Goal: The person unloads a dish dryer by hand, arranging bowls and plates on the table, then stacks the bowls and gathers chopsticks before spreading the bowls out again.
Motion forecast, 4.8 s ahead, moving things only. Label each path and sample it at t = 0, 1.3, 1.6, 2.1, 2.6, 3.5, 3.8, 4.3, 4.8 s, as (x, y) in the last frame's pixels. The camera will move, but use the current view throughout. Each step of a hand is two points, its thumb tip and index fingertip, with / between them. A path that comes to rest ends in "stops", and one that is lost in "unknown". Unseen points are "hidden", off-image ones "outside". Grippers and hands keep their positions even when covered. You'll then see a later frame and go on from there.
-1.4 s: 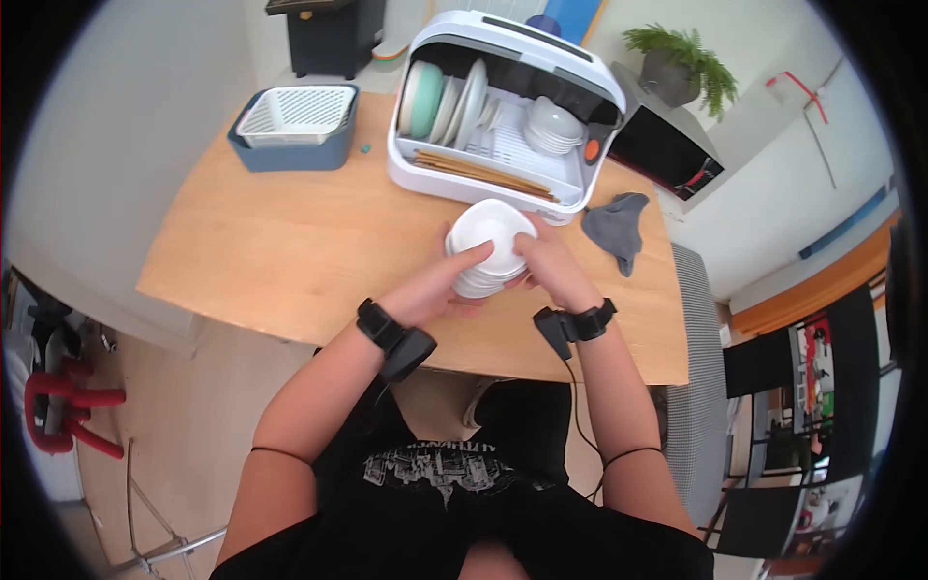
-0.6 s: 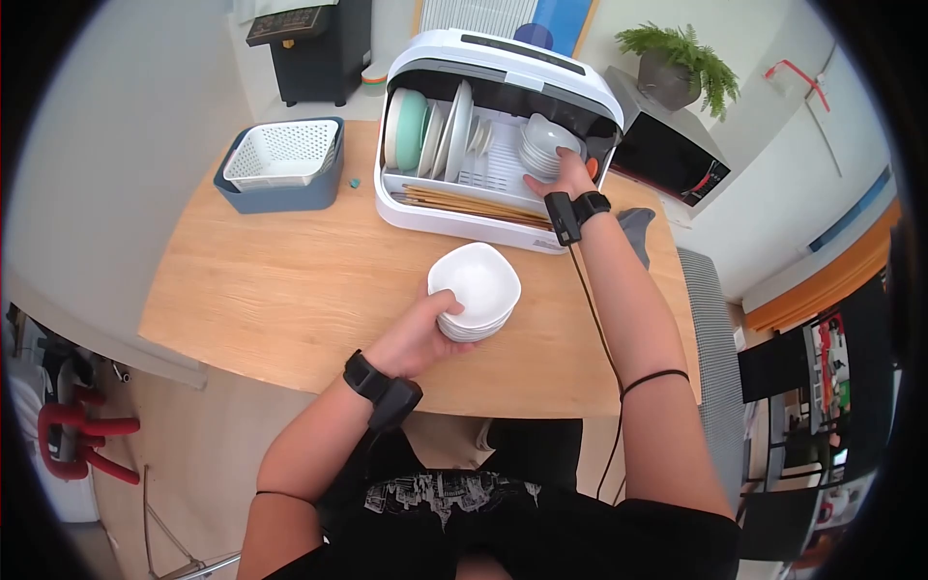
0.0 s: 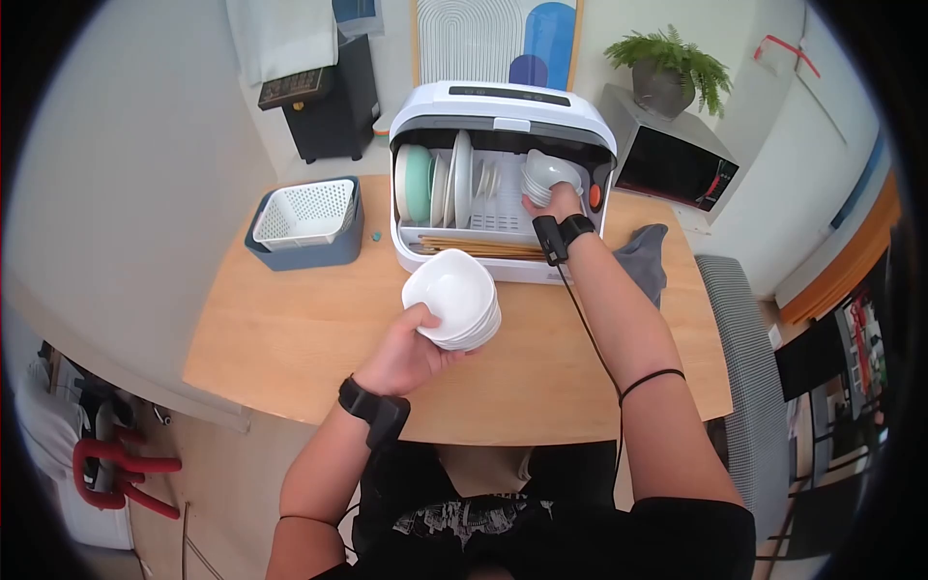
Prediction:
white round bowl with tab handle: (550, 173) (624, 352) (625, 349) (570, 354) (529, 357) (517, 356) (529, 356) (613, 354) (607, 351)
white round bowl with tab handle: hidden hidden hidden hidden hidden hidden hidden (526, 378) (428, 367)
white square bowl: (450, 294) (554, 174) stops
left hand: (438, 314)/(463, 294) (555, 175)/(559, 183) (558, 167)/(562, 176) (534, 254)/(523, 228) (531, 400)/(504, 328) (516, 384)/(491, 323) (478, 346)/(479, 332) (492, 345)/(493, 329) (388, 358)/(396, 339)
right hand: (551, 186)/(553, 176) (638, 367)/(621, 341) (636, 365)/(622, 336) (591, 362)/(572, 338) (542, 400)/(552, 345) (549, 358)/(570, 360) (567, 352)/(575, 360) (643, 360)/(631, 371) (615, 364)/(609, 394)

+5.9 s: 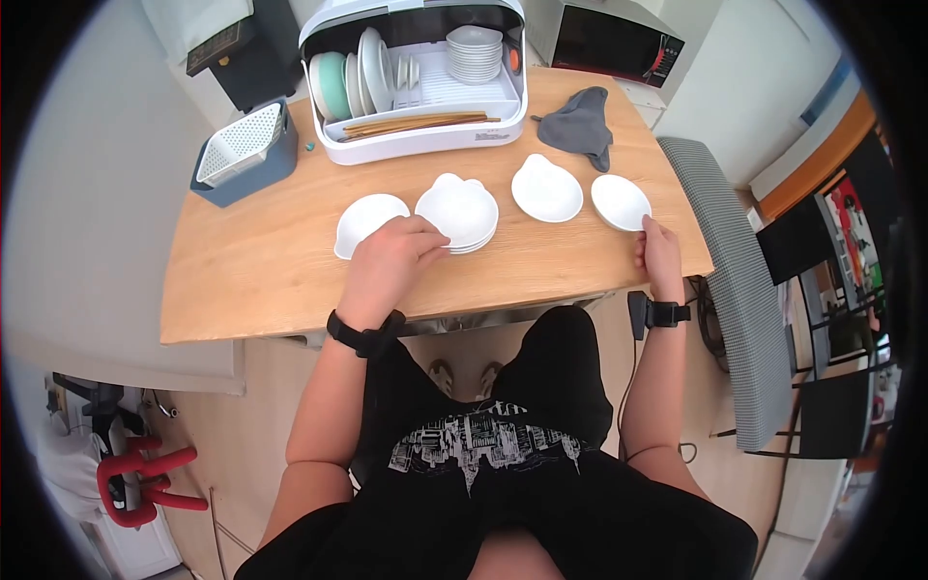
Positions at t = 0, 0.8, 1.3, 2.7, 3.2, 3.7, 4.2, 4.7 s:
white round bowl with tab handle: (547, 190) (547, 190) (547, 190) (532, 184) (603, 169) (582, 176) (673, 188) (641, 191)
white round bowl with tab handle: (370, 223) (370, 223) (370, 223) (370, 223) (370, 223) (408, 222) hidden hidden
white round bowl with tab handle: (457, 212) (303, 238) (307, 232) (307, 228) (307, 228) (307, 228) (307, 228) (334, 228)
white round bowl with tab handle: hidden (446, 212) (458, 178) (678, 208) (678, 208) (678, 208) (678, 208) hidden
white round bowl with tab handle: hidden hidden (446, 214) (462, 203) (465, 180) (386, 212) (396, 209) (315, 219)
left hand: (442, 252)/(443, 239) (295, 272)/(293, 263) (317, 268)/(313, 257) (468, 258)/(451, 167) (475, 223)/(450, 144) (402, 251)/(374, 179) (408, 250)/(383, 174) (330, 250)/(297, 188)
right hand: (648, 214)/(641, 237) (456, 255)/(450, 240) (496, 215)/(482, 202) (524, 220)/(542, 151) (590, 196)/(618, 133) (575, 207)/(595, 146) (659, 210)/(693, 163) (627, 213)/(657, 176)

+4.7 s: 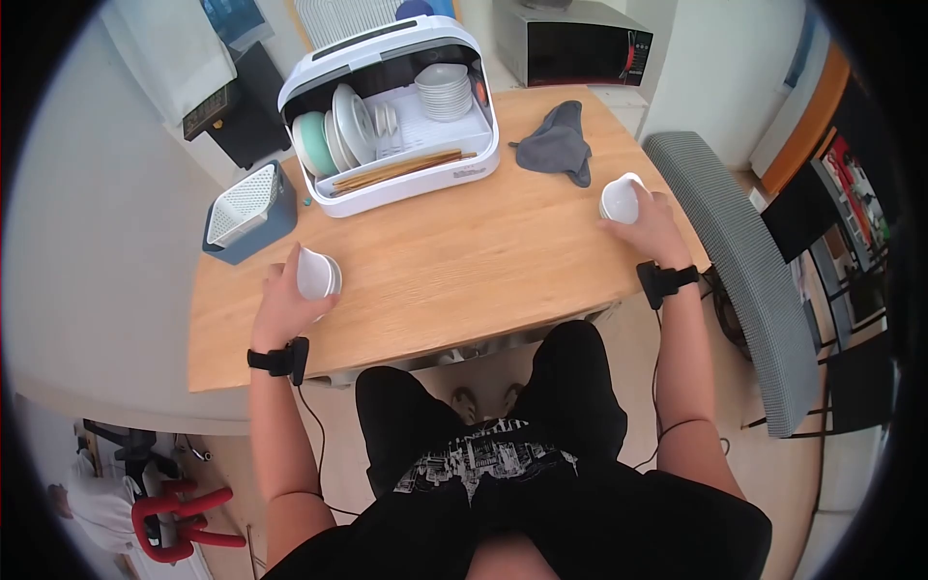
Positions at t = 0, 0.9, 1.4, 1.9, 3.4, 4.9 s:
white round bowl with tab handle: (622, 200) (399, 224) (423, 222) (386, 235) (373, 233) (442, 92)
white square bowl: (442, 83) (442, 83) (442, 83) (442, 83) (426, 90) (536, 210)
left hand: (332, 300)/(297, 246) (423, 293)/(380, 226) (408, 229)/(430, 230) (370, 254)/(375, 239) (357, 259)/(363, 237) (436, 98)/(443, 107)
right hand: (609, 225)/(635, 181) (408, 269)/(406, 192) (427, 273)/(429, 197) (443, 85)/(460, 102) (439, 97)/(428, 98) (554, 220)/(540, 210)

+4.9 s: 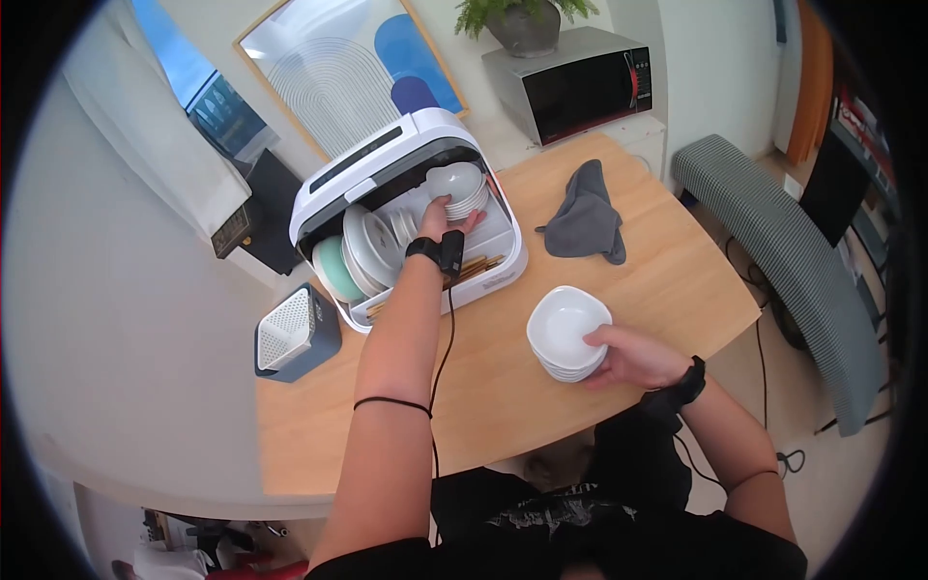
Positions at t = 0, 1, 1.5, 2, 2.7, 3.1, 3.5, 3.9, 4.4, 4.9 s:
white square bowl: (568, 326) (449, 354) (441, 358) (432, 375) (561, 332) (554, 335) stops
white square bowl: hidden hidden hidden hidden (389, 436) (386, 416) (382, 418) (380, 428) (346, 459) (346, 459)
white square bowl: hidden hidden hidden hidden hidden (421, 415) (421, 415) (399, 412) (606, 338) (551, 408)
white square bowl: hidden hidden hidden hidden hidden hidden hidden hidden (426, 401) (378, 406)
left hand: (450, 194)/(460, 198) (402, 361)/(428, 330) (393, 361)/(425, 328) (420, 399)/(423, 362) (471, 393)/(403, 344) (458, 378)/(392, 333) (417, 405)/(368, 381) (428, 414)/(373, 383) (489, 393)/(438, 333) (443, 389)/(376, 340)
right hand: (588, 337)/(575, 315) (474, 357)/(485, 316) (454, 326)/(447, 316) (436, 404)/(425, 330) (554, 354)/(576, 292) (604, 322)/(615, 293) (479, 395)/(469, 359) (437, 403)/(417, 342) (612, 327)/(637, 273) (528, 366)/(536, 310)

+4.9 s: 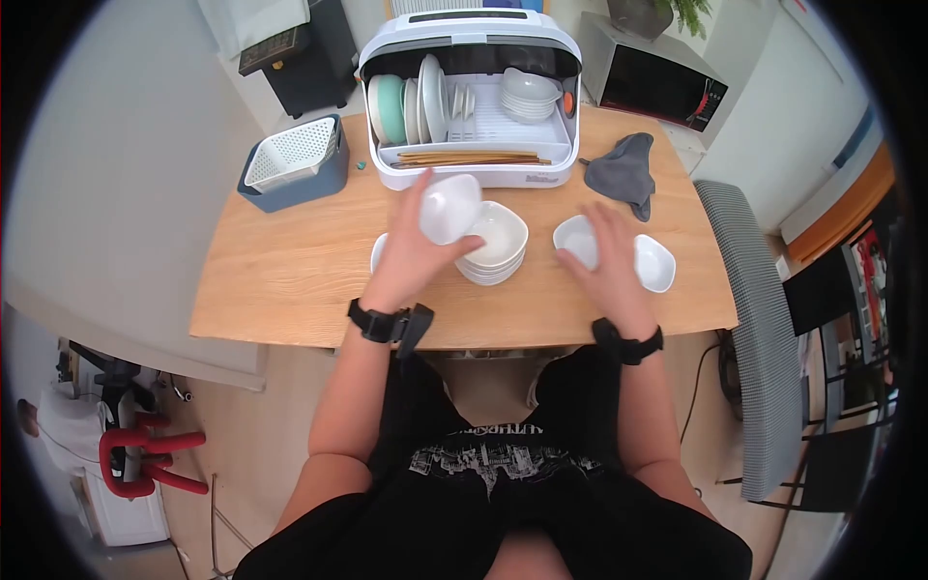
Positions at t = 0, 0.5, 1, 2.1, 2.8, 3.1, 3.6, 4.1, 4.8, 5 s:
white square bowl: (450, 209) (331, 265) (350, 262) stops
white square bowl: (494, 235) (473, 233) (656, 215) (685, 265) stops
white square bowl: hidden hidden (490, 236) (429, 196) (303, 265) (305, 262) (299, 270) stops
white square bowl: hidden hidden hidden (490, 239) (474, 239) (487, 219) (613, 207) (598, 202) (606, 206) (606, 206)
white square bowl: hidden hidden hidden hidden hidden (478, 248) (478, 248) (503, 238) (380, 195) (385, 202)
left hand: (480, 242)/(428, 169) (355, 285)/(312, 238) (371, 287)/(332, 235) (460, 221)/(420, 163) (326, 273)/(298, 243) (327, 269)/(300, 242) (350, 251)/(318, 220) (513, 269)/(497, 202) (402, 208)/(359, 186) (405, 217)/(363, 193)
right hand: (560, 257)/(589, 209) (464, 266)/(481, 197) (637, 221)/(675, 191) (519, 255)/(536, 206) (473, 267)/(486, 199) (483, 249)/(504, 177) (603, 205)/(634, 183) (582, 213)/(613, 182) (463, 267)/(478, 196) (468, 268)/(476, 199)

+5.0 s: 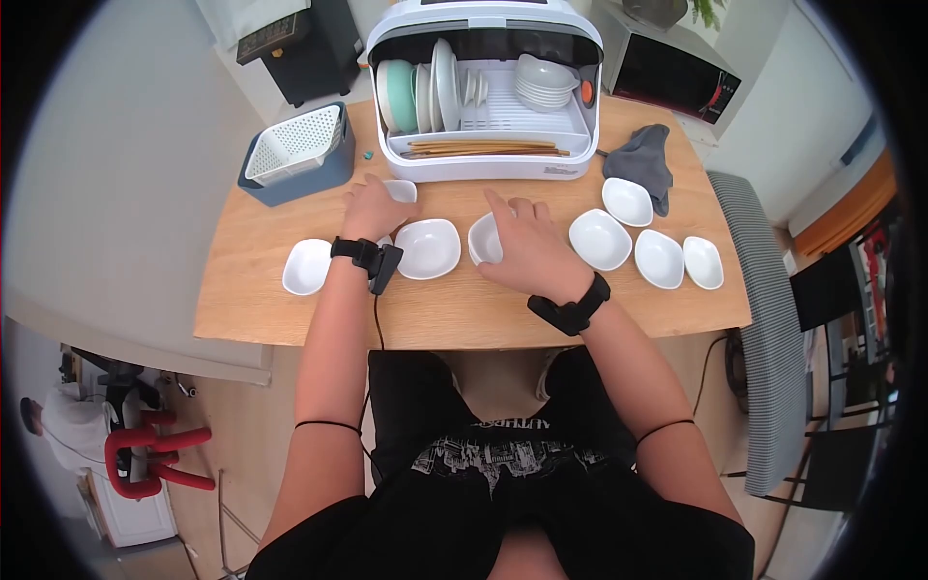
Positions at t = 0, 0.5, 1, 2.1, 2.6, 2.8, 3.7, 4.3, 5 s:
white square bowl: (490, 238) (543, 178) (540, 194) (547, 204) stops
white square bowl: hidden (506, 242) (515, 237) (467, 201) (459, 206) stops
white square bowl: hidden hidden hidden (493, 245) (590, 278) (597, 301) (578, 290) (569, 278) (574, 278)
white square bowl: hidden hidden hidden hidden (522, 248) (525, 249) (480, 315) (485, 303) (469, 299)
left hand: (418, 209)/(372, 185) (466, 215)/(429, 167) (528, 271)/(501, 197) (492, 218)/(453, 179) (529, 272)/(512, 213) (533, 281)/(521, 216) (486, 349)/(491, 291) (491, 341)/(490, 277) (483, 334)/(468, 280)
right hand: (488, 266)/(495, 193) (519, 205)/(554, 141) (524, 214)/(552, 172) (489, 276)/(507, 211) (582, 308)/(599, 242) (592, 328)/(608, 266) (567, 324)/(585, 269) (561, 313)/(578, 260) (625, 279)/(615, 292)

